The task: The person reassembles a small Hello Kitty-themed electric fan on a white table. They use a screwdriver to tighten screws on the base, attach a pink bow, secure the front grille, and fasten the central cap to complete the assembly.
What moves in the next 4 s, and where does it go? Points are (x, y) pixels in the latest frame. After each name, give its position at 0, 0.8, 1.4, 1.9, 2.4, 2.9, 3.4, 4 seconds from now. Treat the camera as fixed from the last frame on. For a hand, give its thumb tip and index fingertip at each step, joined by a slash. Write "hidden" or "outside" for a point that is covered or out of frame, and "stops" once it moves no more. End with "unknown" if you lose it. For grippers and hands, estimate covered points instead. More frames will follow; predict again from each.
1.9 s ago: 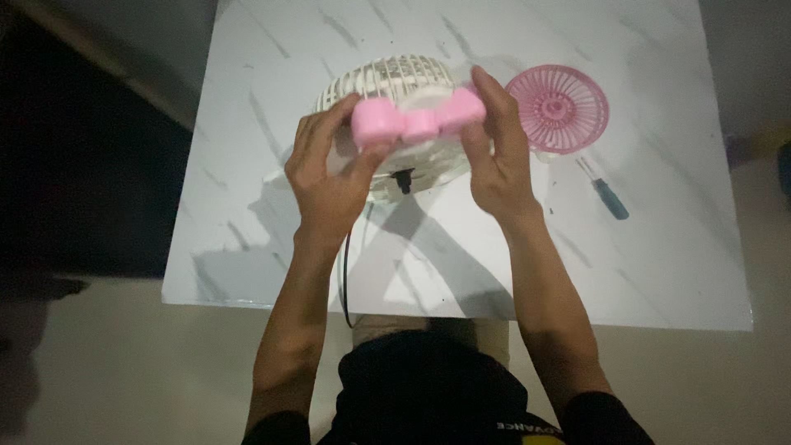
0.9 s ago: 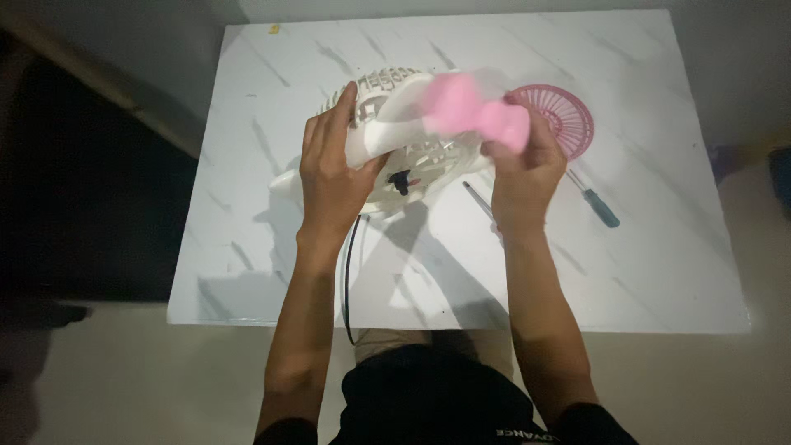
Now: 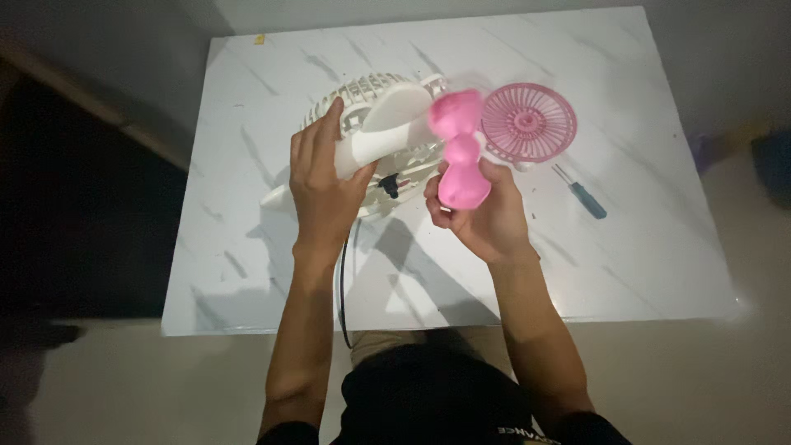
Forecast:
white fan body: (377, 142) (384, 138) (375, 132) (375, 134) (372, 136) (365, 143) (361, 141) (377, 145)
pink plastic bow: (461, 150) (458, 164) (417, 140) (431, 158) (472, 149) (401, 149) (399, 162) (426, 169)
left hand: (373, 160)/(338, 102) (378, 163)/(342, 107) (382, 167)/(350, 114) (387, 178)/(351, 125) (381, 180)/(354, 125) (387, 184)/(363, 124) (410, 180)/(382, 138) (406, 190)/(372, 157)
right hand: (486, 159)/(444, 167) (430, 187)/(491, 111) (422, 149)/(455, 99) (453, 158)/(479, 112) (498, 132)/(521, 84) (407, 124)/(409, 98) (413, 124)/(399, 101) (460, 175)/(462, 111)

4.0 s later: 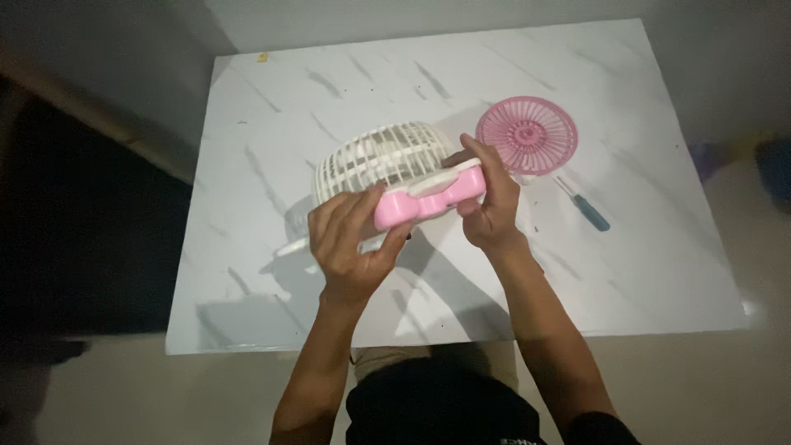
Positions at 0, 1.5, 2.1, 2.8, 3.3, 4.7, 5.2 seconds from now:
white fan body: (381, 179) (379, 173) (378, 180) (385, 197) (386, 213) (387, 215) (383, 206)
pink plastic bow: (430, 201) (343, 196) (354, 216) (397, 262) (402, 290) (407, 294) (400, 278)
left hand: (411, 222)/(376, 192) (319, 204)/(290, 172) (335, 225)/(300, 192) (372, 289)/(350, 246) (374, 316)/(355, 284) (380, 307)/(361, 273) (374, 293)/(360, 280)
right hand: (464, 208)/(464, 141) (375, 223)/(398, 146) (398, 233)/(401, 168) (413, 269)/(435, 209) (415, 277)/(423, 225) (439, 293)/(440, 257) (428, 293)/(443, 256)

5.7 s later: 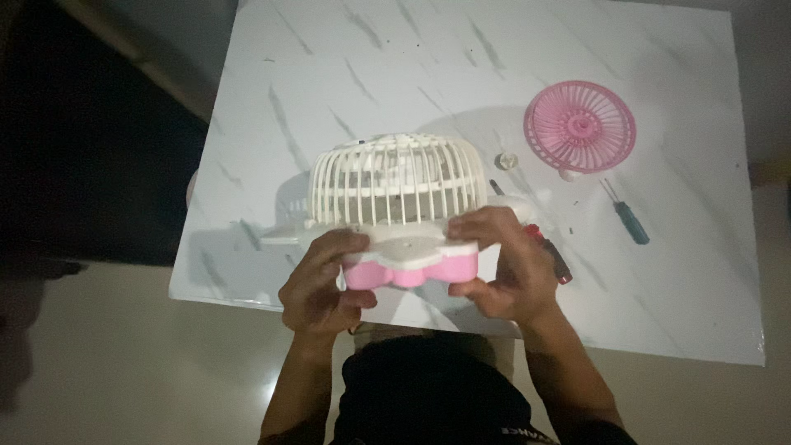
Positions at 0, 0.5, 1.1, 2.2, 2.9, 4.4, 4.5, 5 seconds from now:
white fan body: (398, 195) (401, 201) (394, 212) (413, 189) (422, 189) stops
pink plastic bow: (409, 273) (426, 271) (427, 301) hidden hidden hidden hidden hidden
left hand: (375, 310)/(340, 261) (408, 293)/(377, 241) (403, 299)/(395, 289) (445, 276)/(450, 270) (451, 277)/(453, 271) stops
right hand: (447, 288)/(465, 222) (462, 292)/(475, 232) (463, 292)/(464, 279) (587, 254)/(587, 248) (583, 232)/(593, 242) (567, 255)/(569, 244) (600, 233)/(603, 226) (600, 206)/(599, 209)

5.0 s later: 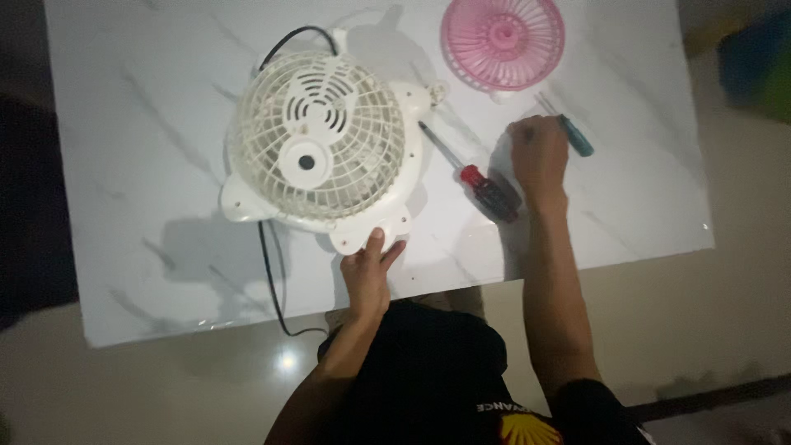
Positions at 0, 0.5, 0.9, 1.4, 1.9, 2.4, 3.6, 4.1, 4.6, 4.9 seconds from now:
white fan body: (321, 145) (330, 134) (331, 132) (318, 139) (310, 143) (315, 135) (320, 136) (317, 137) (318, 137) (323, 134)
red and black screwdriver: (472, 177) (472, 177) (472, 177) (467, 175) (509, 142) (354, 219) (340, 225) (347, 216) (346, 223) (325, 242)
left hand: (377, 231)/(379, 222) (377, 237)/(389, 242) (377, 234)/(389, 239) (375, 230)/(378, 219) (369, 230)/(370, 219) (370, 228)/(361, 212) stops
right hand: (515, 121)/(516, 126) (344, 257)/(341, 241) (345, 254)/(341, 237) (475, 206)/(488, 178) (544, 170)/(571, 153) (377, 224)/(378, 159) (362, 235)/(353, 174) (368, 217)/(364, 156) (368, 230)/(355, 180) (346, 263)/(320, 238)

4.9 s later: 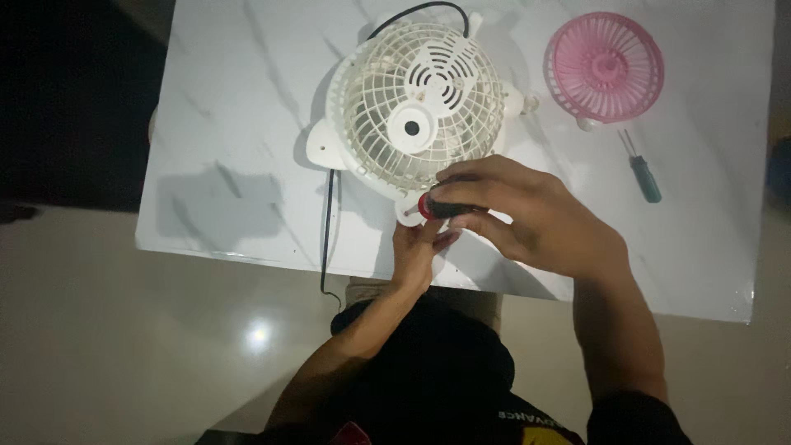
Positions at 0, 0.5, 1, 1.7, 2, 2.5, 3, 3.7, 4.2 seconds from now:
red and black screwdriver: (433, 205) (425, 198) (426, 202) (419, 217) (419, 215) (420, 212) hidden hidden hidden
left hand: (438, 215)/(432, 199) (437, 215)/(434, 205) (438, 215)/(430, 203) (437, 215)/(443, 218) (439, 220)/(430, 199) (427, 213)/(431, 209) (430, 216)/(433, 208) (434, 211)/(435, 208) (438, 230)/(427, 208)
right hand: (454, 228)/(439, 198) (434, 223)/(434, 166) (427, 218)/(431, 178) (428, 238)/(406, 226) (416, 255)/(386, 235) (427, 234)/(431, 190) (430, 251)/(390, 225) (451, 258)/(425, 241) (446, 240)/(404, 210)

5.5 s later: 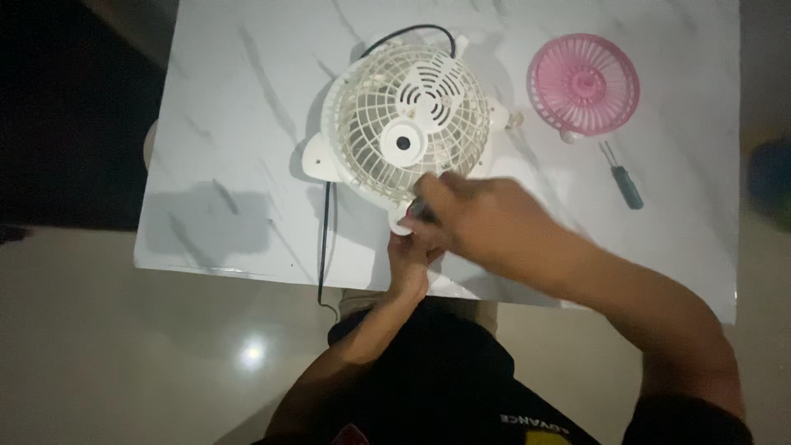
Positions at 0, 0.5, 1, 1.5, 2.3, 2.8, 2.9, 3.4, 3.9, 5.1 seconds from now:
red and black screwdriver: (417, 210) (504, 206) (504, 209) (505, 208) (542, 211) (555, 210) (558, 208) (568, 215) (585, 223) (550, 238)
left hand: (424, 221)/(420, 212) (429, 222)/(421, 209) (429, 222)/(421, 209) (428, 222)/(422, 210) (429, 222)/(417, 209) (428, 221)/(419, 208) (424, 222)/(419, 217) (435, 240)/(451, 234) (439, 223)/(443, 215) (463, 228)/(454, 215)
right hand: (413, 231)/(434, 198) (520, 232)/(530, 199) (520, 227)/(531, 199) (521, 226)/(533, 196) (578, 189)/(588, 197) (602, 191)/(603, 198) (607, 187)/(608, 194) (626, 191)/(622, 204) (648, 210)/(637, 218) (597, 238)/(592, 237)

